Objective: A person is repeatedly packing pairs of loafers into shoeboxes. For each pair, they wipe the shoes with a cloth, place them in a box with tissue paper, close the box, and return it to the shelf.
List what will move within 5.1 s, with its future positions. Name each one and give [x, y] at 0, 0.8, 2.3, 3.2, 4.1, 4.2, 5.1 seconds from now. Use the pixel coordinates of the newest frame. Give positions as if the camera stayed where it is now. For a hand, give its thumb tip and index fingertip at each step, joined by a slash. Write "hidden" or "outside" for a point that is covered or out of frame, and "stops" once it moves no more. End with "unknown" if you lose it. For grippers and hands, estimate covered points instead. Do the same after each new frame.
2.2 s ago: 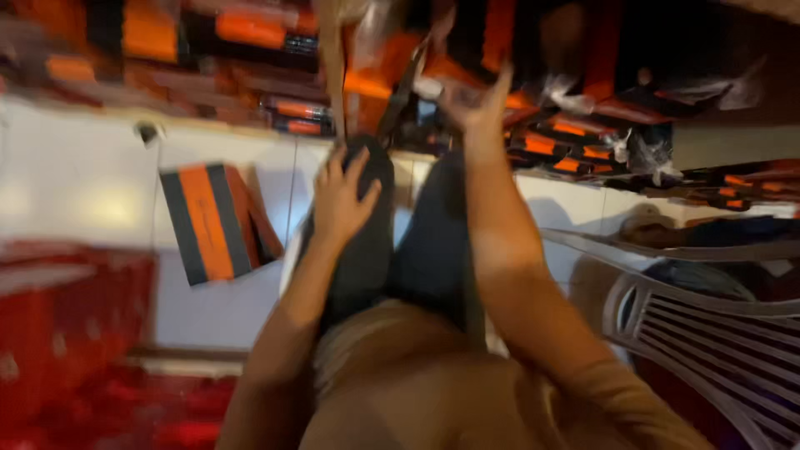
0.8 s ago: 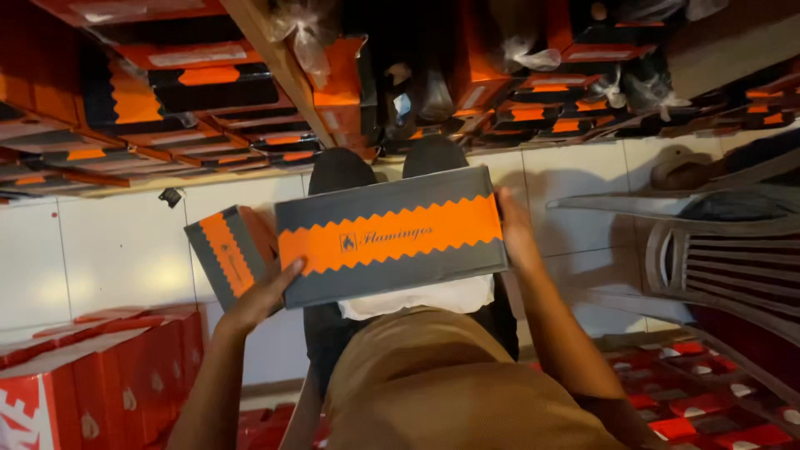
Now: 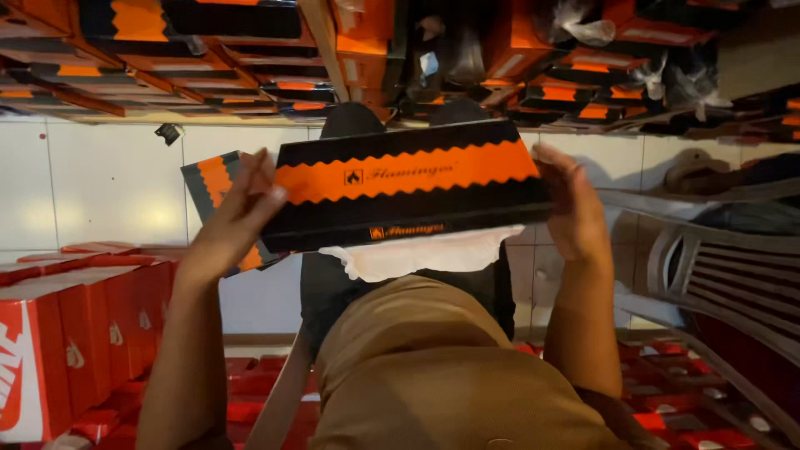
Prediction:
black and orange Flamingos shoebox: [406, 185] [430, 199] [413, 170] [417, 175] [426, 174] [427, 172] [432, 176]
white tissue paper sheet: [419, 256] [419, 256] [448, 205] [427, 150] [442, 175] [441, 173] [427, 189]
left hand: [288, 193]/[262, 156] [306, 230]/[310, 195] [413, 179]/[382, 179] [351, 48]/[351, 54] [454, 186]/[441, 130] [445, 183]/[431, 136] [432, 122]/[421, 116]
right hand: [586, 177]/[546, 158] [598, 182]/[570, 151] [483, 158]/[489, 153] [522, 183]/[533, 170] [537, 216]/[528, 206] [526, 216]/[523, 207] [387, 112]/[380, 114]

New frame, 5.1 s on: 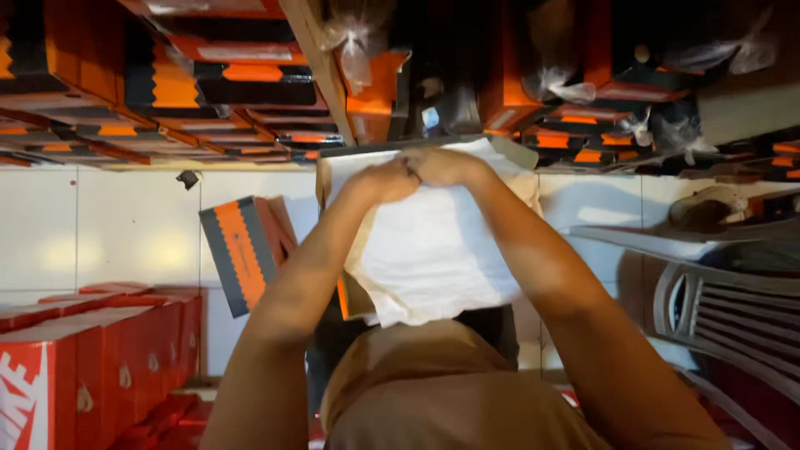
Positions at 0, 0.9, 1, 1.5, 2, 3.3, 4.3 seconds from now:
black and orange Flamingos shoebox: [431, 225] [431, 225] [431, 225] [433, 219] [430, 222] [423, 205] [426, 206]
white tissue paper sheet: [428, 238] [432, 237] [431, 236] [438, 230] [436, 241] [425, 221] [407, 256]
left hand: [431, 178]/[421, 170] [401, 185]/[390, 171] [391, 183]/[388, 170] [401, 208]/[407, 174] [400, 202]/[404, 180] [333, 287]/[324, 278] [310, 358]/[311, 365]
right hand: [390, 168]/[384, 169] [423, 197]/[419, 189] [398, 206]/[397, 187] [429, 202]/[430, 169] [433, 207]/[439, 186] [430, 199]/[422, 157] [432, 197]/[426, 154]

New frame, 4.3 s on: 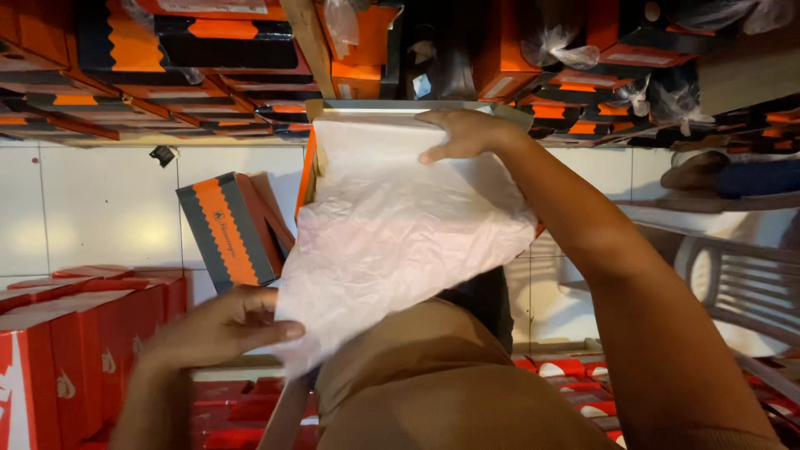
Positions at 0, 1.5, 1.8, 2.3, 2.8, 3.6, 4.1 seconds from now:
black and orange Flamingos shoebox: [419, 177] [423, 168] [442, 170] [587, 209] [542, 183] [476, 180] [476, 184]
white tissue paper sheet: [400, 231] [412, 186] [430, 182] [534, 186] [468, 179] [445, 171] [441, 180]
left hand: [301, 339]/[302, 347] [337, 302]/[334, 293] [382, 244]/[385, 216] [454, 233]/[454, 212] [319, 228]/[321, 204] [486, 219]/[492, 182] [509, 217]/[499, 174]
right hand: [425, 167]/[418, 121] [463, 131]/[471, 130] [495, 161]/[494, 150] [614, 241]/[604, 250] [582, 225]/[578, 236] [527, 218]/[537, 212] [521, 215]/[529, 207]

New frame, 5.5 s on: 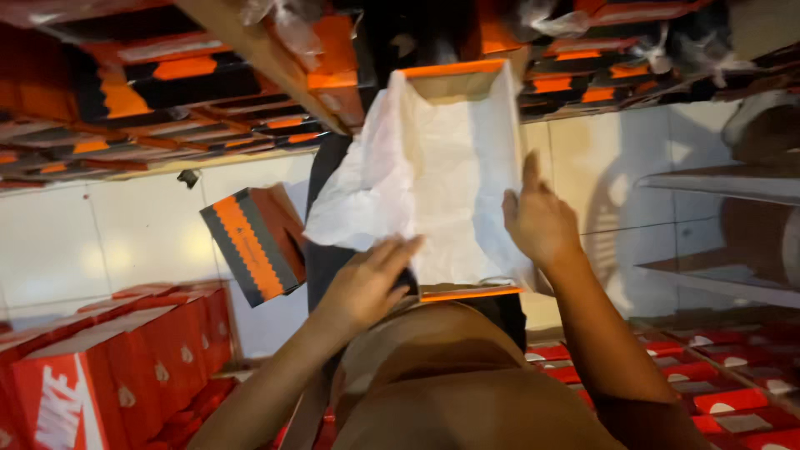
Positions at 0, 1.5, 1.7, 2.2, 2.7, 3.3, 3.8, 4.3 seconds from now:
white tissue paper sheet: [428, 181] [442, 185] [442, 183] [448, 182] [448, 184] [461, 191] [457, 186] [458, 179]
left hand: [407, 300]/[424, 246] [452, 297]/[423, 202] [418, 316]/[428, 267] [412, 322]/[432, 312] [438, 332]/[436, 314] [405, 162]/[399, 107] [405, 161]/[401, 92] [407, 164]/[417, 102]
right hand: [512, 201]/[534, 164] [398, 166]/[397, 132] [399, 165]/[398, 133] [398, 164]/[396, 131] [400, 165]/[399, 130] [423, 149]/[425, 115] [424, 169]/[415, 176] [453, 212]/[441, 206]

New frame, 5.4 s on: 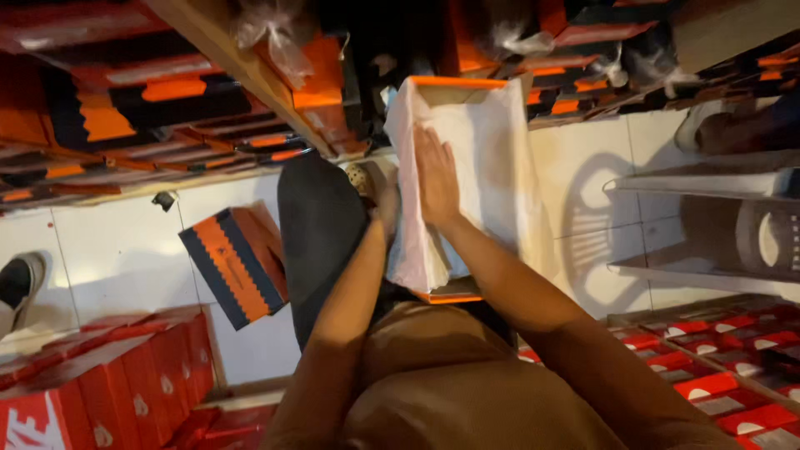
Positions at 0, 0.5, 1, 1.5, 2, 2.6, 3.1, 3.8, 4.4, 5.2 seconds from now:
black and orange Flamingos shoebox: [462, 188] [461, 186] [482, 183] [418, 243] [390, 233] [379, 228] [391, 237] [397, 243] [390, 222] [390, 222]
white tissue paper sheet: [460, 188] [464, 187] [479, 185] [479, 185] [388, 232] [375, 233] [392, 240] [398, 244] [390, 216] [390, 216]
blue cloth: hidden hidden hidden hidden hidden hidden hidden hidden [580, 97] [573, 157]
left hand: [395, 144]/[367, 161] [453, 97]/[439, 42] [439, 116]/[417, 117] [297, 277]/[289, 220] [324, 235]/[301, 184] [359, 210]/[346, 178] [362, 209]/[351, 180] [369, 210]/[356, 185] [570, 104]/[579, 44] [416, 96]/[404, 81]
right hand: [412, 171]/[413, 133] [415, 160]/[426, 126] [593, 224]/[592, 217] [546, 180]/[547, 165] [433, 73]/[457, 79] [349, 28]/[364, 35] outside outside [573, 153]/[604, 82] [583, 170]/[585, 144]

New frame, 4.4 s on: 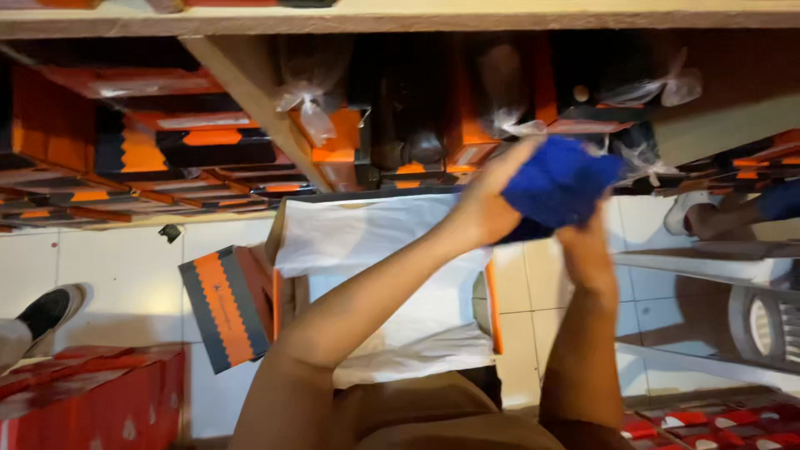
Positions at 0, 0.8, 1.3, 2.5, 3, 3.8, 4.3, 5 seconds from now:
black and orange Flamingos shoebox: [385, 290] [385, 290] [377, 266] [360, 283] stops
blue cloth: [560, 185] [558, 234] [500, 248] [425, 186] [497, 213] [435, 212] [407, 277] [442, 214]
brown leather loafer: [406, 119] [406, 119] [408, 107] [503, 203] [422, 222] [404, 221] [391, 215] [382, 262]
left hand: [550, 191]/[558, 144] [418, 165]/[409, 151] [411, 140]/[412, 142] [443, 354]/[441, 318] [424, 285]/[406, 230] [408, 284]/[394, 246] [389, 270]/[369, 225] [378, 322]/[381, 280]
right hand: [554, 232]/[582, 174] [566, 247]/[570, 224] [492, 279]/[494, 258] [538, 219]/[497, 190] [529, 208]/[537, 189] [402, 239]/[448, 231] [361, 329]/[398, 326] [413, 244]/[438, 240]

